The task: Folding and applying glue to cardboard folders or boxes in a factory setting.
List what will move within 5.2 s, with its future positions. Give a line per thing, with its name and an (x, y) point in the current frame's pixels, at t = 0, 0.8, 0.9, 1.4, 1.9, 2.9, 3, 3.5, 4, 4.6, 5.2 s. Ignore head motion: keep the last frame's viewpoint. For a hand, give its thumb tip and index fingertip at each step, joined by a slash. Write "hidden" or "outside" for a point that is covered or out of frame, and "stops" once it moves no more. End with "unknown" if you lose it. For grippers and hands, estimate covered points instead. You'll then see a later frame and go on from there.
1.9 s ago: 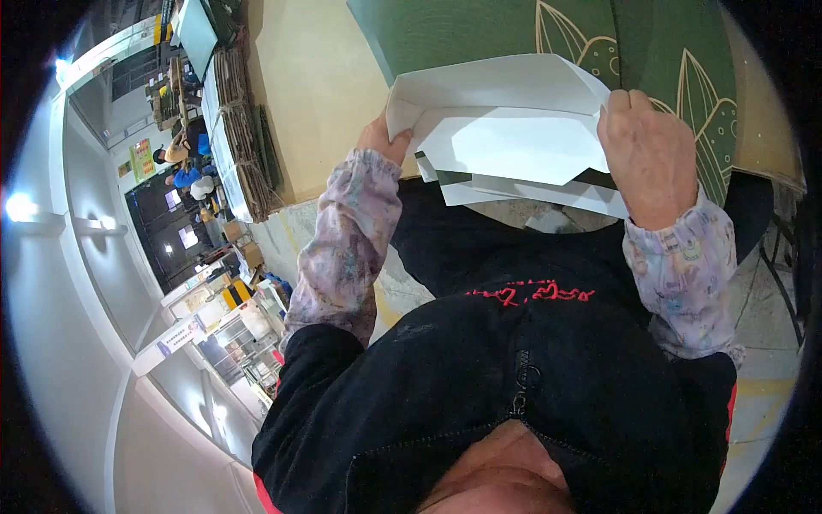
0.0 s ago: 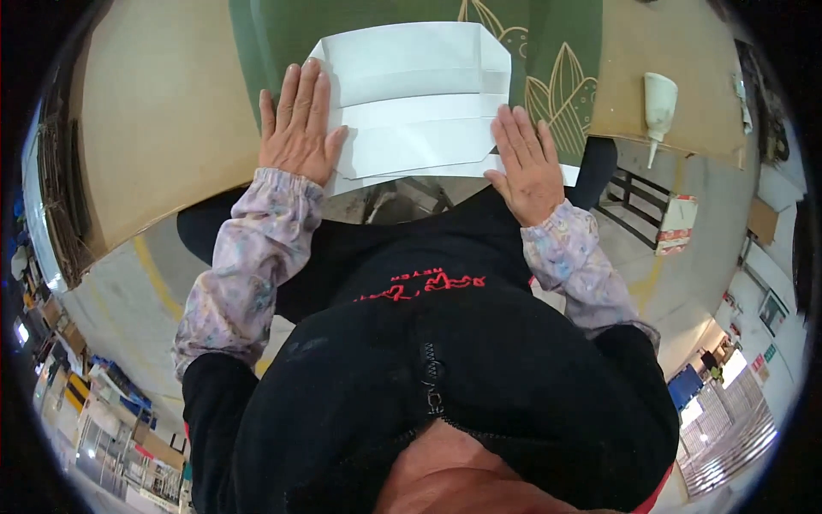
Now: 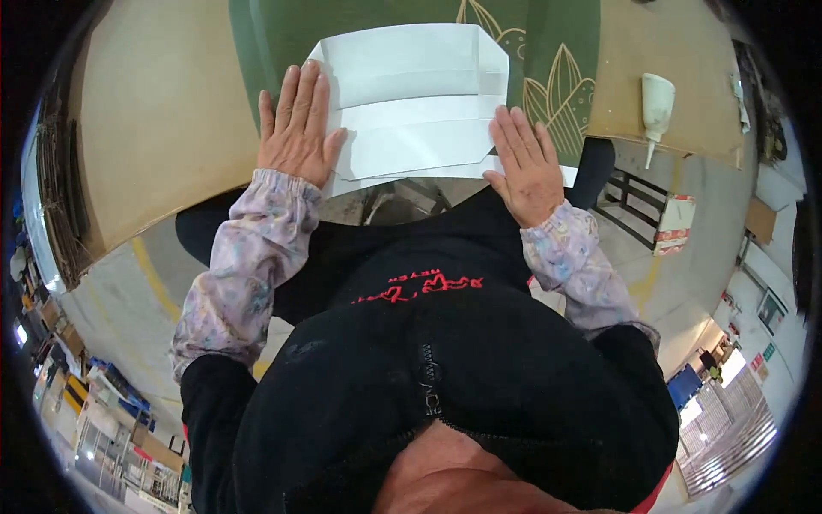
green paper bag with white bottom flaps: (410, 45) (395, 31) (397, 29) (398, 44) (398, 44) (431, 16) (446, 17) (437, 21) (417, 21) (422, 14) (422, 12)
white glue squeeze bottle: (656, 107) (656, 107) (656, 107) (656, 107) (656, 107) (656, 107) (656, 107) (665, 105) (521, 11) (351, 22) (385, 2)
left hand: (338, 128)/(320, 74) (312, 89)/(302, 47) (314, 90)/(315, 49) (336, 116)/(353, 77) (347, 192)/(334, 103) (334, 114)/(345, 78) (334, 109)/(343, 73) (343, 60)/(337, 50) (332, 69)/(329, 57) stops
right hand: (487, 177)/(494, 122) (501, 74)/(504, 38) (501, 68)/(504, 41) (476, 108)/(458, 72) (485, 155)/(486, 76) (496, 112)/(506, 66) (560, 79)/(577, 50) (649, 108)/(672, 94) (535, 63)/outside (369, 63)/outside (395, 40)/outside

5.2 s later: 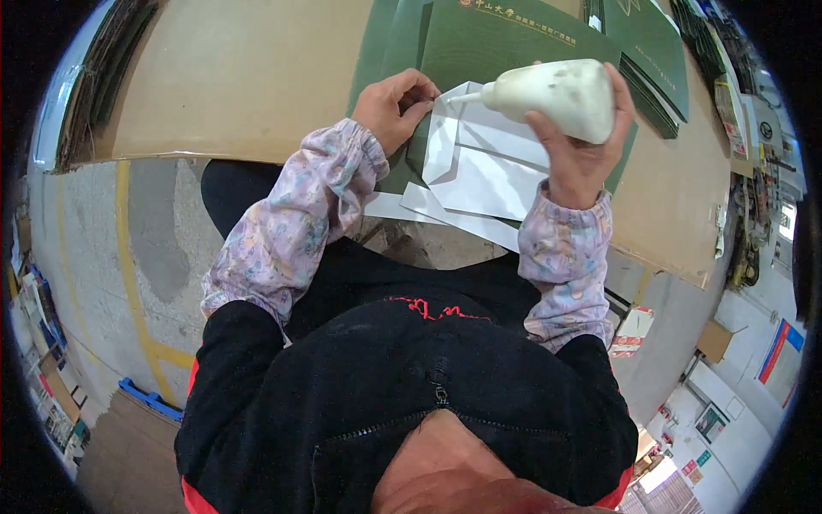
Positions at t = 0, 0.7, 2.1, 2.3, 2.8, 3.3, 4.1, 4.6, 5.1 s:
white glue squeeze bottle: (550, 98) (662, 198) (666, 196) (677, 208) (600, 188) (519, 152) (517, 161) (514, 149) (522, 172)
left hand: (426, 105)/(429, 97) (411, 105)/(411, 96) (400, 93)/(400, 87) (380, 100)/(379, 96) (402, 157)/(409, 133) (410, 159)/(420, 128) stops
right hand: (518, 117)/(598, 67) (666, 206)/(686, 200) (647, 188)/(681, 185) (678, 210)/(686, 199) (600, 208)/(636, 161) (487, 182)/(558, 109) (493, 188)/(550, 122) (488, 178)/(544, 106) (499, 195)/(553, 134)

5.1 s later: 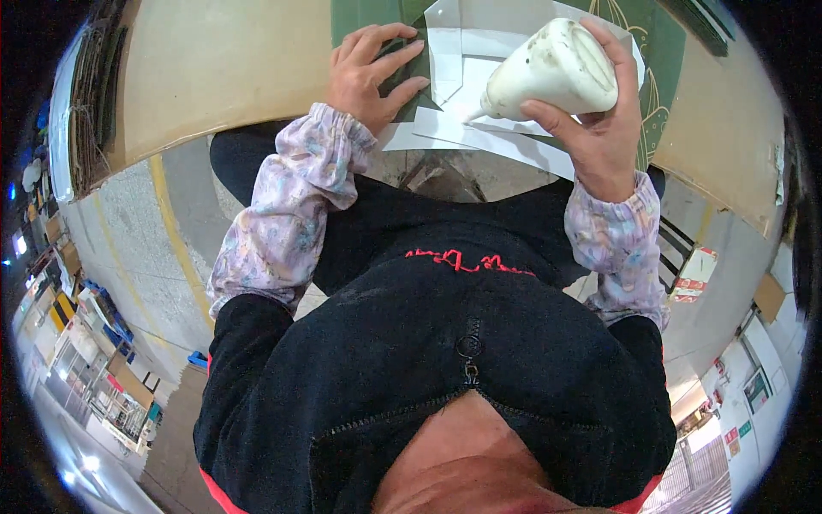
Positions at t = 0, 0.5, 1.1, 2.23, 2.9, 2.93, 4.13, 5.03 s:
white glue squeeze bottle: (550, 75) (581, 86) (652, 121) (757, 220) (756, 209) (755, 208) (691, 174) (724, 194)
right hand: (526, 106)/(582, 28) (555, 114)/(611, 45) (617, 130)/(672, 86) (711, 180)/(720, 168) (705, 160)/(713, 156) (705, 159)/(713, 155) (655, 158)/(688, 145) (679, 165)/(712, 163)

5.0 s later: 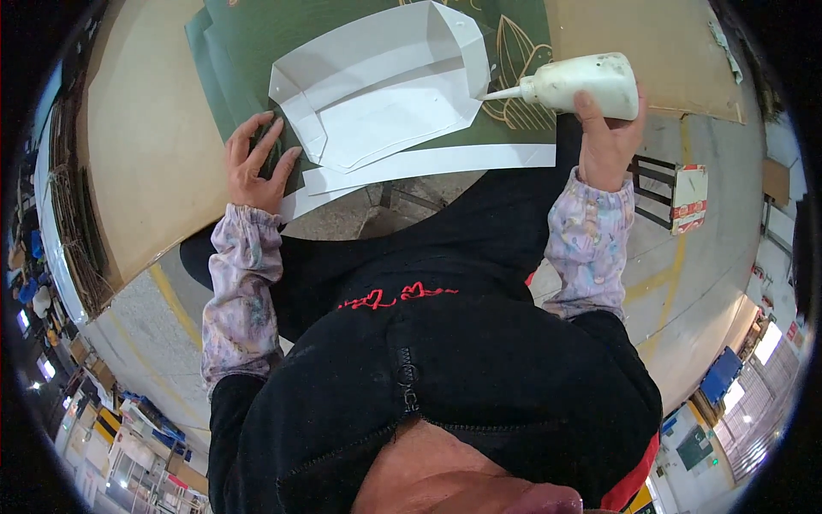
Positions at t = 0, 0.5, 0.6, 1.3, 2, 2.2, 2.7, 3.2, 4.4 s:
green paper bag with white bottom flaps: (362, 39) (362, 39) (362, 39) (362, 39) (362, 39) (362, 39) (364, 50) (363, 57) (346, 43)
white glue squeeze bottle: (581, 85) (581, 91) (592, 91) (684, 60) (660, 73) (629, 16) stops
left hand: (291, 153)/(280, 122) (291, 154)/(281, 125) (291, 154)/(281, 124) (296, 152)/(284, 122) (295, 153)/(286, 121) (294, 155)/(285, 124) (285, 137)/(282, 116) (279, 123)/(277, 106) (312, 176)/(293, 97)
right hand: (576, 92)/(621, 69) (588, 97)/(624, 75) (595, 91)/(629, 72) (689, 45)/(690, 51) (651, 59)/(674, 49) (643, 39)/(655, 18) (494, 35)/(472, 13) (480, 42)/(474, 29) (494, 123)/(457, 45)

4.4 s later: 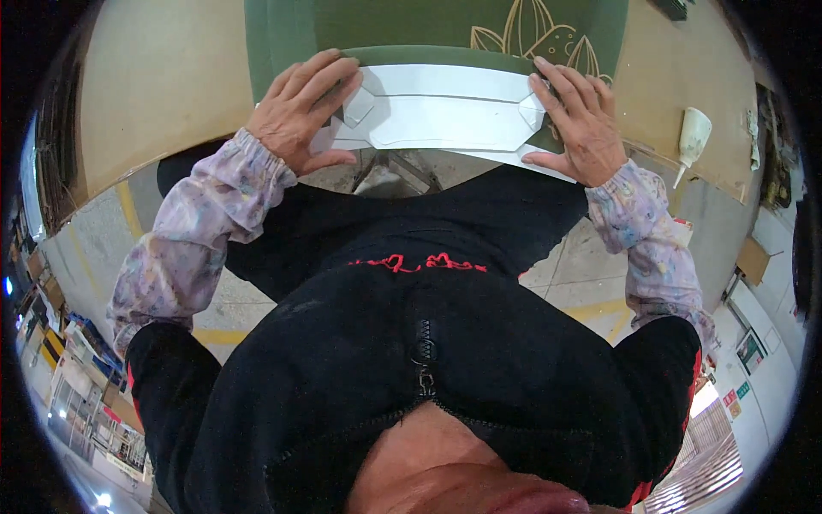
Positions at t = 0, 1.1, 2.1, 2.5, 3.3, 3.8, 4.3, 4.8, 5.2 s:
green paper bag with white bottom flaps: (434, 36) (450, 37) (448, 36) (455, 42) (449, 36) (454, 32) (459, 31) (458, 32) (458, 24)
left hand: (349, 155)/(357, 70) (350, 140)/(375, 93) (341, 128)/(357, 109) (344, 129)/(363, 109) (342, 128)/(354, 112) (335, 129)/(351, 115) (331, 131)/(349, 116) (334, 129)/(348, 116) (339, 122)/(344, 110)
right hand: (533, 159)/(534, 81) (542, 144)/(554, 97) (543, 138)/(552, 102) (546, 136)/(558, 115) (549, 132)/(560, 113) (555, 138)/(571, 117) (557, 141)/(563, 133) (550, 136)/(555, 131) (548, 119)/(557, 123)

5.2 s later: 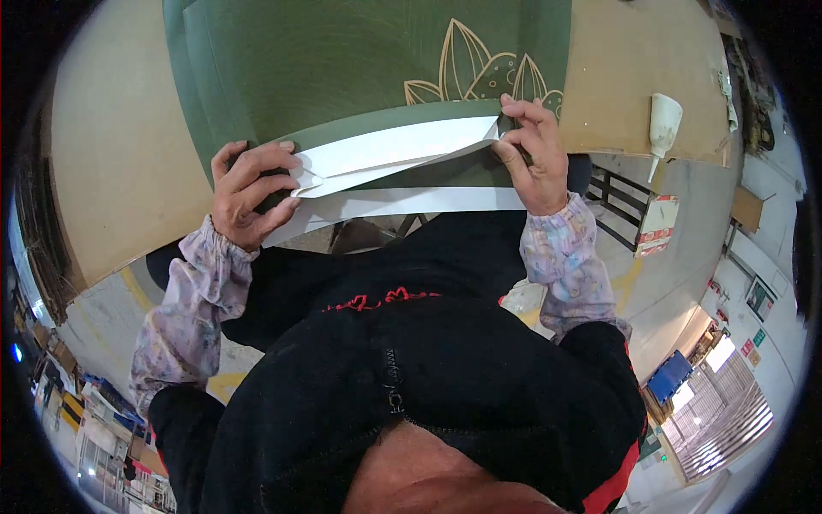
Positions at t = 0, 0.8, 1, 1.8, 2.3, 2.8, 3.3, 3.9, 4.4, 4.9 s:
green paper bag with white bottom flaps: (378, 71) (377, 69) (378, 72) (381, 72) (382, 76) (351, 74) (367, 80) (359, 59) (378, 78) (385, 78)
left hand: (287, 195)/(289, 184) (302, 194)/(296, 174) (303, 174)/(290, 161) (472, 241)/(455, 149) (399, 240)/(354, 161) (398, 229)/(371, 149) (393, 227)/(374, 158) (375, 211)/(354, 150) (388, 222)/(385, 150) (382, 202)/(402, 170)
right hand: (496, 144)/(506, 146) (484, 151)/(484, 134) (478, 138)/(492, 126) (481, 137)/(521, 90) (485, 143)/(521, 96) (462, 126)/(496, 79) (462, 145)/(516, 103) (503, 159)/(568, 125) (610, 131)/(637, 89) unknown

